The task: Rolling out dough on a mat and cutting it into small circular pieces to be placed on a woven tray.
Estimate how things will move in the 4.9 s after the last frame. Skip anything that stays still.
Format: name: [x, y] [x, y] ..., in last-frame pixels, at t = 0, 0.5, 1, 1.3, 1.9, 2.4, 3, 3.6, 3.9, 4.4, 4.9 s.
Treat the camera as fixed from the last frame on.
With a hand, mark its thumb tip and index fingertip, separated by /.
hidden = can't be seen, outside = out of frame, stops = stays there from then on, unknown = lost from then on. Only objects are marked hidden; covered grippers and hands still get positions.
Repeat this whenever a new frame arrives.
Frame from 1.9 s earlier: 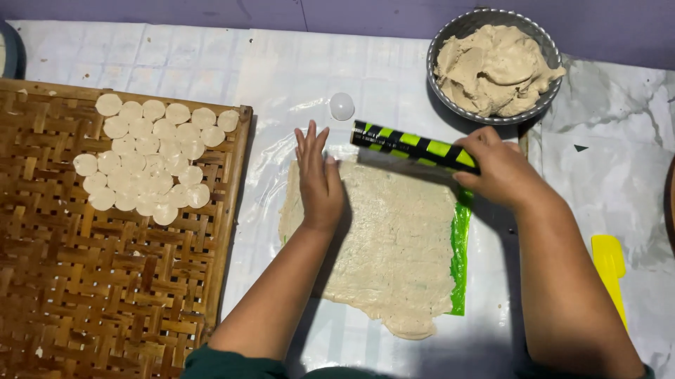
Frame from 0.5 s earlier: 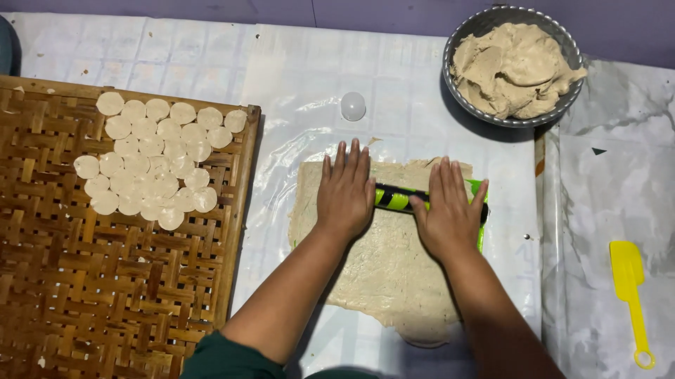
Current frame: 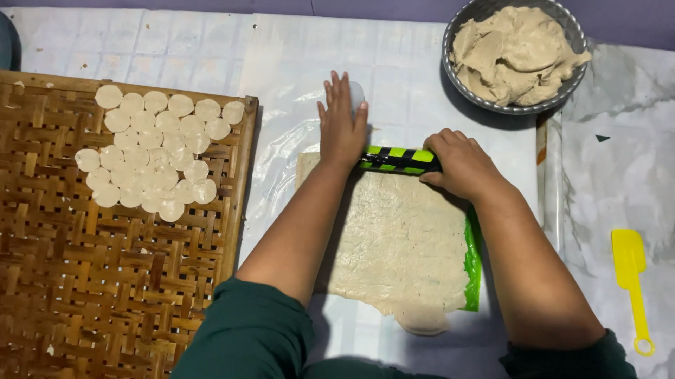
green and black striped rolling pin: [388, 160] [412, 247] [416, 273] [419, 304] [304, 176] [302, 182] [299, 193] stops
yellow plastic spatula: [633, 280] [633, 280] [633, 280] [633, 280] [599, 273] [352, 296] [397, 302] [509, 333] [508, 345] [482, 346] [381, 304]
left hand: [363, 103]/[343, 71] [358, 192]/[331, 153] [391, 258]/[378, 214] [375, 313]/[375, 284] [292, 231]/[270, 216] [278, 246]/[259, 219] [284, 279]/[276, 254] [343, 332]/[351, 317] [354, 340]/[360, 326] [371, 349]/[372, 332] [323, 325]/[293, 299]
right hand: [423, 181]/[428, 151] [424, 269]/[428, 241] [431, 271]/[450, 239] [559, 291]/[577, 274] [596, 290]/[604, 282] [345, 301]/[345, 297] [391, 307]/[392, 305] [499, 338]/[500, 332] [503, 348]/[519, 348] [475, 345]/[492, 345] [368, 310]/[385, 303]

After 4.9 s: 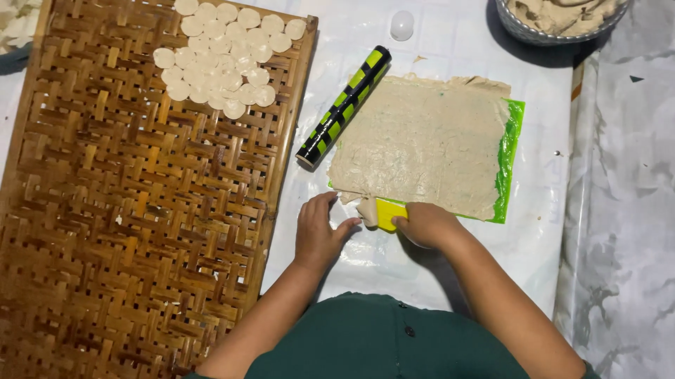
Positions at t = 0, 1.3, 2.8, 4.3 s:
yellow plastic spatula: [407, 219] [596, 255] [545, 83] [526, 151]
beige dough scrap: [367, 211] [528, 162] [498, 167] [498, 167]
beige dough strip: hidden [482, 73] [472, 77] [497, 125]
left hand: [357, 219]/[332, 195] [493, 172]/[496, 151] [374, 169]/[370, 149] [321, 137]/[304, 116]
right hand: [396, 221]/[411, 220] [578, 248]/[569, 259] [529, 92]/[527, 89] [539, 172]/[525, 141]

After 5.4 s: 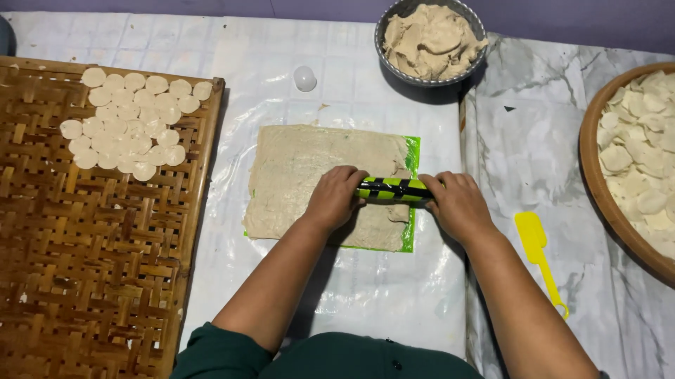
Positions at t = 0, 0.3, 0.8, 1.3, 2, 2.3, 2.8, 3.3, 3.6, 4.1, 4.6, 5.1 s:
green and black striped rolling pin: [399, 189] [400, 193] [395, 186] [397, 221] [402, 184] [396, 201] [404, 210] [393, 236] [386, 258] [385, 189] [394, 157] [387, 149]
left hand: [365, 204]/[367, 176] [374, 189]/[368, 158] [368, 172]/[356, 142] [361, 228]/[363, 196] [370, 137]/[353, 109] [359, 179]/[355, 149] [366, 158]/[350, 124] [358, 217]/[348, 184] [339, 262]/[346, 237] [356, 189]/[347, 162] [362, 119]/[349, 92] [360, 149]/[352, 123]
right hand: [428, 205]/[421, 176] [418, 190]/[436, 166] [407, 180]/[427, 149] [414, 239]/[428, 204] [420, 141]/[435, 121] [417, 181]/[428, 162] [431, 162]/[453, 137] [418, 220]/[426, 194] [418, 281]/[418, 245] [400, 202]/[424, 173] [417, 124]/[430, 106] [395, 167]/[422, 138]

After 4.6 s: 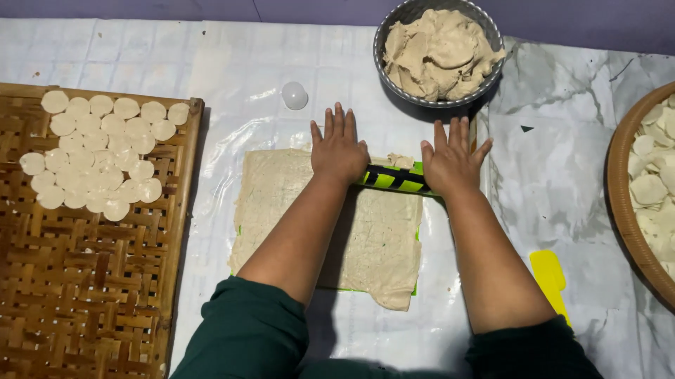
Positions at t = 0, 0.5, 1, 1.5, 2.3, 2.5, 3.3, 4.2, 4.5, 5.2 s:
green and black striped rolling pin: [399, 180] [392, 175] [396, 146] [389, 180] [402, 126] [362, 159] [349, 151] [354, 215] [357, 198] [375, 241]
left hand: [363, 138]/[348, 106] [361, 176]/[351, 145] [379, 113]/[364, 91] [361, 182]/[356, 153] [308, 113]/[293, 87] [284, 156]/[272, 126] [301, 115]/[287, 75] [312, 193]/[298, 161] [324, 163]/[304, 127] [337, 219]/[326, 205]
right hand: [426, 144]/[441, 121] [400, 195]/[432, 162] [428, 169]/[428, 139] [412, 209]/[414, 180] [434, 161]/[436, 134] [395, 183]/[398, 152] [354, 118]/[370, 105] [352, 238]/[358, 196] [366, 169]/[385, 135] [407, 268]/[399, 231]

